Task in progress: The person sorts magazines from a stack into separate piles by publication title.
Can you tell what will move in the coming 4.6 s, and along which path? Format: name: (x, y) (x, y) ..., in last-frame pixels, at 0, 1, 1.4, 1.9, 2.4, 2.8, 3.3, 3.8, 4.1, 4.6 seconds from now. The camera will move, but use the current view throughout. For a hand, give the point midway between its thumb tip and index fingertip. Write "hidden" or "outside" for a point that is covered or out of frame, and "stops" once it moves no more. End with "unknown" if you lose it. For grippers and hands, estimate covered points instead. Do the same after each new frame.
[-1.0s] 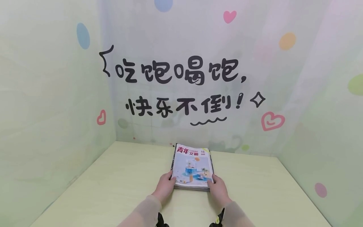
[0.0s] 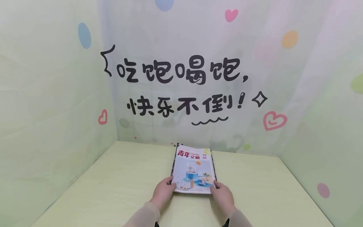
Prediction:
white magazine with red title and blue popsicle cover: (193, 169) (194, 175) (191, 170) (171, 160) (154, 158) (148, 162) stops
left hand: (168, 179) (167, 184) (164, 183) (144, 173) (126, 171) (121, 174) (118, 175) (117, 171) (129, 168) (150, 171)
right hand: (207, 183) (208, 191) (205, 188) (183, 177) (164, 172) (156, 176) (155, 174) (154, 176) (162, 174) (189, 171)

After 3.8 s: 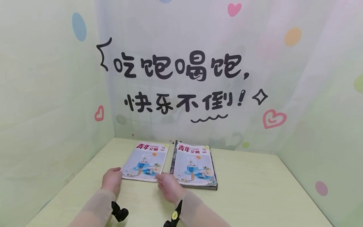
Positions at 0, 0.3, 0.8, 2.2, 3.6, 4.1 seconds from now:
left hand: (115, 170) (127, 167) (149, 169) (169, 175) (168, 181) (168, 182)
right hand: (153, 175) (161, 173) (188, 170) (207, 178) (209, 183) (208, 186)

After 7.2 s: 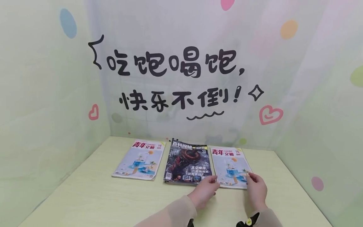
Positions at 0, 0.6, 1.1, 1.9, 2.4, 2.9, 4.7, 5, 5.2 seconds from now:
left hand: (212, 179) (182, 168) (162, 170) (160, 174) (160, 174) (174, 167) unknown
right hand: (242, 174) (216, 172) (206, 176) (204, 179) (204, 178) (225, 174) (250, 185) (251, 184) (247, 181)

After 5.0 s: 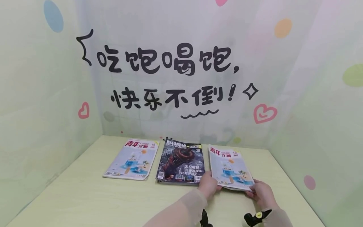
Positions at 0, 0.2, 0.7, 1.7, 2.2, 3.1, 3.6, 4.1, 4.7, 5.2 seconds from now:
white magazine with red title and blue popsicle cover: (230, 167) (227, 165) (191, 155) (133, 159) (132, 163) stops
dark science magazine with white title: (181, 163) (181, 163) (181, 163) (181, 163) (181, 163) (181, 163) (181, 163) (182, 163) (181, 168) (181, 170)
left hand: (210, 178) (205, 176) (164, 169) (102, 172) (99, 173) (136, 166) (150, 168) (153, 172) (152, 181) (152, 183)
right hand: (245, 183) (241, 181) (203, 172) (141, 175) (141, 178) (163, 173) (193, 170) (197, 176) (198, 180) (199, 184)

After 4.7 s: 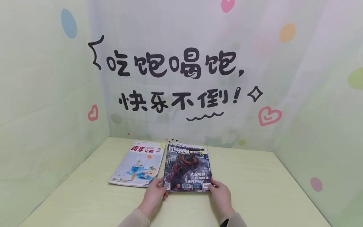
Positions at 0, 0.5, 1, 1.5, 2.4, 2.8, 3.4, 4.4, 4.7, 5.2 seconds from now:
dark science magazine with white title: (188, 168) (188, 171) (197, 168) (222, 168) (236, 168) stops
magazine with colorful purple cartoon cover: (189, 144) (189, 144) (189, 144) (189, 144) (189, 144) (189, 144) (189, 144) (191, 164) (191, 165) (191, 168)
left hand: (159, 182) (159, 183) (168, 179) (194, 179) (212, 183) (202, 182) (174, 175) (169, 177) (167, 179) (165, 184)
right hand: (204, 181) (206, 185) (215, 183) (240, 184) (256, 184) (258, 184) (231, 176) (209, 178) (207, 179) (207, 184)

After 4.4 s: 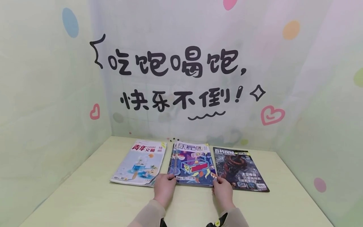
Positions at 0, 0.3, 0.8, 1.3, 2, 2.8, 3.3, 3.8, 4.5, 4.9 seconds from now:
magazine with colorful purple cartoon cover: (192, 163) (192, 165) (192, 168) (191, 168) (189, 168) (152, 162) (140, 165) (139, 169) stops
left hand: (170, 177) (168, 179) (166, 183) (165, 180) (164, 180) (125, 174) (111, 177) (108, 178) (131, 169) (157, 172)
right hand: (210, 178) (208, 179) (208, 184) (207, 183) (207, 184) (168, 175) (153, 178) (149, 184) (159, 181) (185, 175)

